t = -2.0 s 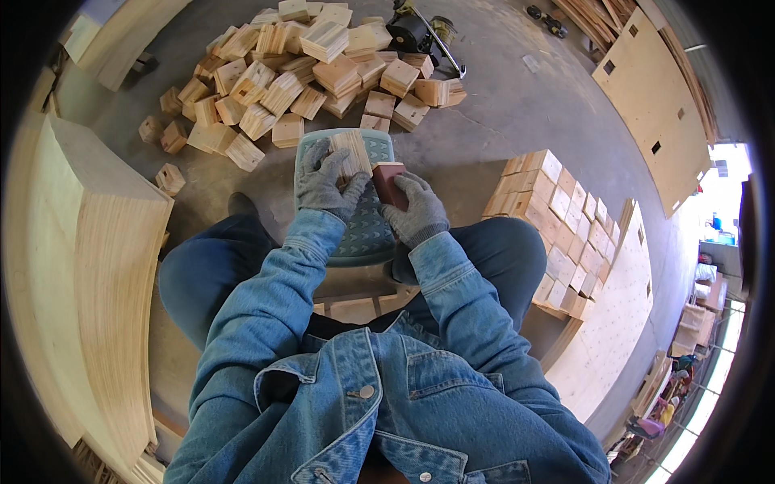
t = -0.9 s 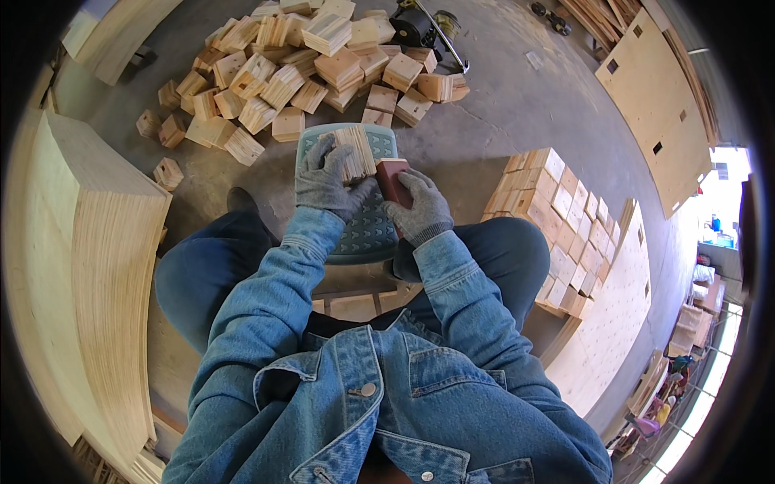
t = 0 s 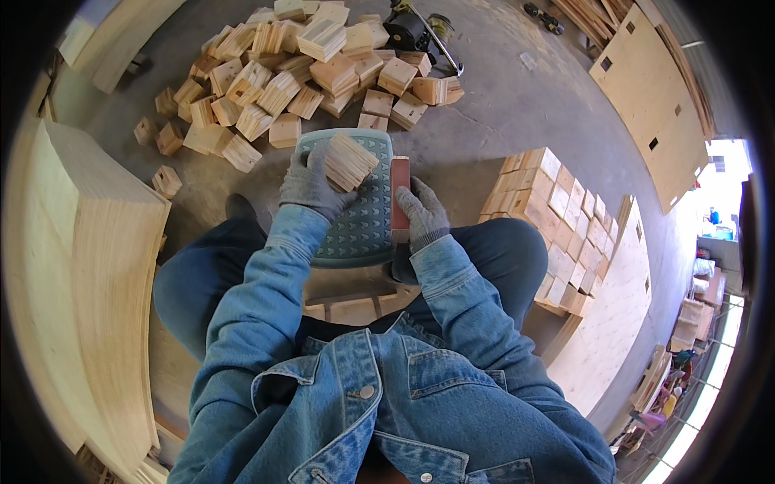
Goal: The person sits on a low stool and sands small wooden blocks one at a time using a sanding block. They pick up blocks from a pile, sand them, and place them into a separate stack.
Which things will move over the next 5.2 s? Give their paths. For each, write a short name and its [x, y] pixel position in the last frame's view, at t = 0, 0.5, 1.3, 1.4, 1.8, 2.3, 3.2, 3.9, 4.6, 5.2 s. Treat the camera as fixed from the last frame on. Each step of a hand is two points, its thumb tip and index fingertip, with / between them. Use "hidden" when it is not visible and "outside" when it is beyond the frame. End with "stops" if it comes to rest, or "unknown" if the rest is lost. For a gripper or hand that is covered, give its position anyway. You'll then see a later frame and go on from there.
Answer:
layered plywood block: [348, 162] [344, 173] [343, 174] [347, 167] [350, 169] [351, 171] [351, 171] [345, 176] stops
reddish-brown sanding block: [400, 196] [376, 200] [374, 218] [384, 198] [386, 190] [385, 127] [382, 190] [388, 138] [391, 127] [403, 138]
left hand: [353, 196]/[321, 140] [344, 203]/[318, 150] [342, 199]/[316, 152] [341, 199]/[318, 153] [343, 190]/[332, 135] [346, 196]/[343, 143] [347, 196]/[344, 143] [343, 197]/[340, 147] [330, 199]/[339, 150] [331, 200]/[337, 148]
right hand: [396, 191]/[404, 178] [372, 197]/[387, 180] [373, 215]/[383, 199] [379, 198]/[389, 183] [384, 185]/[392, 175] [386, 127]/[385, 123] [380, 186]/[390, 174] [386, 133]/[399, 125] [389, 124]/[395, 121] [401, 134]/[402, 129]

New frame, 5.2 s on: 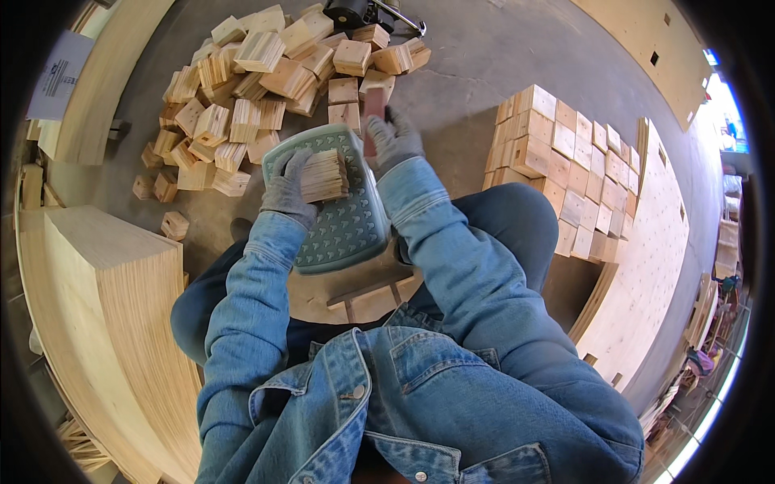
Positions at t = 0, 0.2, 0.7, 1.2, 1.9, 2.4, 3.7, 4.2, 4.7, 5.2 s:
layered plywood block: [323, 175] [326, 175] [329, 178] [331, 177] [326, 179] [322, 184] [339, 166] [336, 182] [340, 164] [331, 176]
reddish-brown sanding block: [373, 121] [380, 114] [380, 220] [370, 157] [386, 179] [314, 174] [340, 213] [285, 142] [337, 207] [307, 154]
left hand: [318, 202]/[307, 152] [324, 196]/[307, 145] [328, 206]/[302, 153] [305, 218]/[294, 193] [324, 221]/[290, 167] [331, 190]/[320, 160] [346, 192]/[315, 160] [348, 186]/[322, 155] [348, 190]/[320, 162] [346, 188]/[314, 160]
right hand: [367, 118]/[372, 110] [375, 114]/[385, 100] [371, 221]/[379, 194] [365, 162]/[374, 138] [379, 189]/[393, 154] [329, 206]/[315, 173] [354, 246]/[335, 213] [296, 174]/[287, 141] [350, 240]/[334, 208] [315, 186]/[305, 150]

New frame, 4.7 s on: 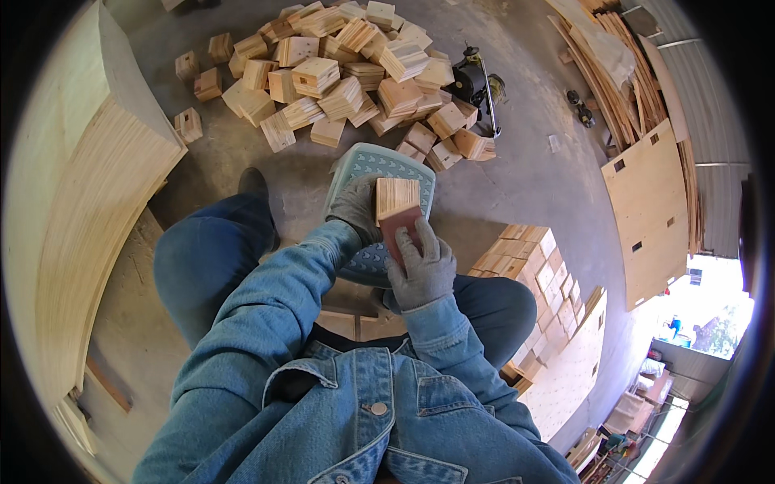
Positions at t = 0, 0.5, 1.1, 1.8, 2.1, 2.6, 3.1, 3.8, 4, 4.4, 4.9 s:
layered plywood block: [397, 196] [380, 199] [394, 201] [397, 199] [401, 202] [398, 198] [396, 201] [398, 200] [394, 199] [396, 192] [380, 199]
reddish-brown sanding block: [401, 234] [402, 175] [419, 156] [426, 205] [429, 152] [425, 225] [423, 165] [421, 147] [420, 166] [412, 212] [399, 186]
right hand: [392, 265]/[401, 233] [390, 204]/[401, 171] [409, 182]/[421, 154] [414, 233]/[426, 203] [418, 179]/[431, 150] [414, 254]/[427, 223] [410, 187]/[426, 158] [412, 171]/[425, 145] [410, 196]/[423, 165] [403, 239]/[411, 209] [393, 217]/[403, 182]

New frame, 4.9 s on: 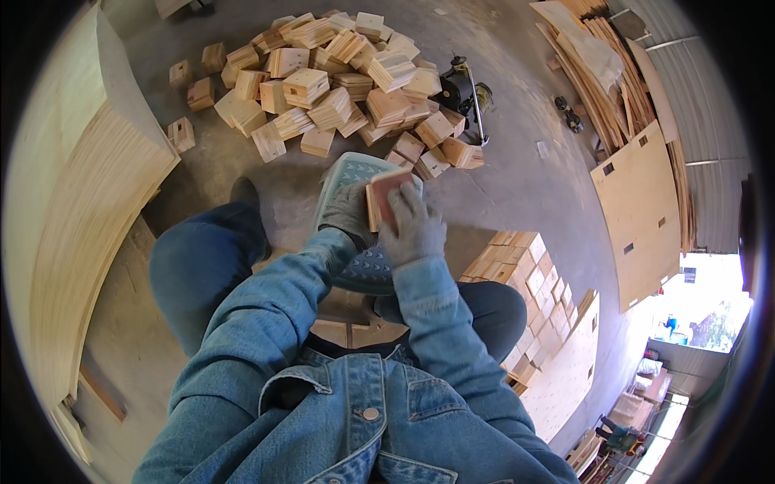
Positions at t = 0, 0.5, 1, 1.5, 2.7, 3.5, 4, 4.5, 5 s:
layered plywood block: [372, 208] [372, 213] [392, 203] [380, 210] [392, 209] [389, 196] [387, 199] [384, 197] [376, 201]
reddish-brown sanding block: [390, 195] [383, 179] [391, 240] [392, 160] [432, 197] [420, 194] [422, 228] [411, 228] [398, 162]
left hand: [384, 225]/[374, 185] [383, 225]/[373, 188] [384, 220]/[375, 185] [388, 228]/[377, 186] [384, 235]/[379, 187] [386, 214]/[372, 184] [374, 239]/[363, 218] [383, 231]/[366, 177] [388, 221]/[373, 176]
right hand: [384, 226]/[394, 191] [376, 210]/[384, 179] [384, 273]/[391, 241] [384, 190]/[393, 160] [422, 214]/[441, 189] [411, 217]/[430, 194] [413, 246]/[431, 224] [402, 262]/[417, 230] [393, 192]/[403, 164]

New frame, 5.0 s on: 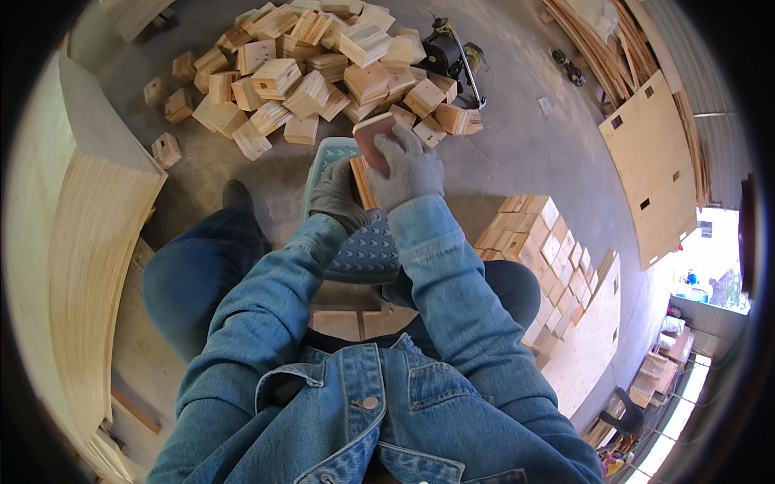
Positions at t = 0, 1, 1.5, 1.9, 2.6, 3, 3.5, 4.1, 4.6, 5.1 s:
layered plywood block: [362, 184] [382, 196] [385, 199] [382, 196] [378, 193] [384, 186] [374, 201] [379, 189] [384, 179] [375, 195]
reddish-brown sanding block: [375, 140] [413, 196] [415, 181] [410, 183] [394, 141] [387, 225] [374, 149] [368, 187] [383, 214] [378, 145]
left hand: [378, 203]/[355, 158] [372, 221]/[360, 170] [374, 224]/[361, 172] [373, 222]/[361, 171] [379, 215]/[363, 170] [379, 215]/[364, 170] [382, 208]/[366, 166] [375, 213]/[365, 175] [381, 211]/[365, 169] [380, 207]/[364, 167]
right hand: [374, 174]/[381, 142] [413, 194]/[415, 178] [416, 177]/[419, 162] [400, 194]/[417, 166] [390, 170]/[397, 137] [385, 262]/[389, 226] [371, 180]/[376, 147] [368, 222]/[372, 188] [380, 249]/[386, 214] [372, 177]/[379, 143]

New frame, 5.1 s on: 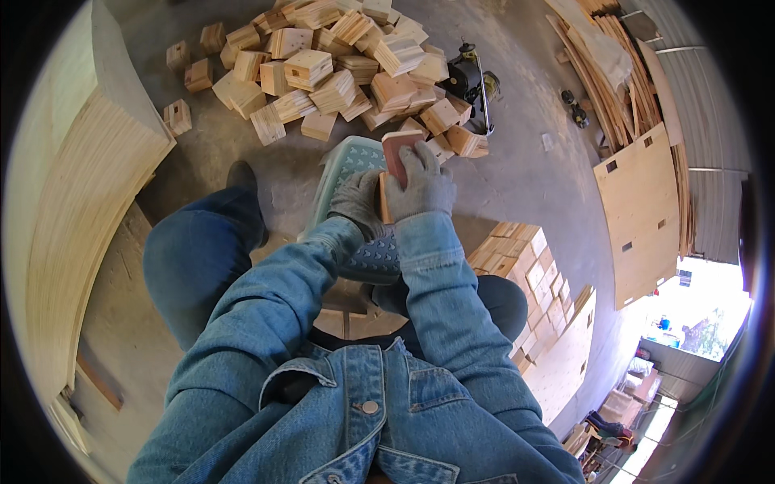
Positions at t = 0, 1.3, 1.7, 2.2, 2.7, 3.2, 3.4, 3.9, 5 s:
layered plywood block: [385, 200] [396, 190] [383, 200] [400, 191] [392, 198] [402, 194] [394, 194] [391, 196] [403, 191]
reddish-brown sanding block: [401, 152] [410, 216] [403, 165] [409, 225] [414, 142] [415, 236] [414, 209] [421, 184] [406, 229]
right hand: [390, 181]/[402, 151] [397, 241]/[410, 211] [393, 193]/[404, 164] [397, 256]/[409, 225] [405, 170]/[417, 143] [404, 266]/[416, 237] [406, 237]/[417, 207] [408, 213]/[424, 182] [396, 259]/[405, 229]

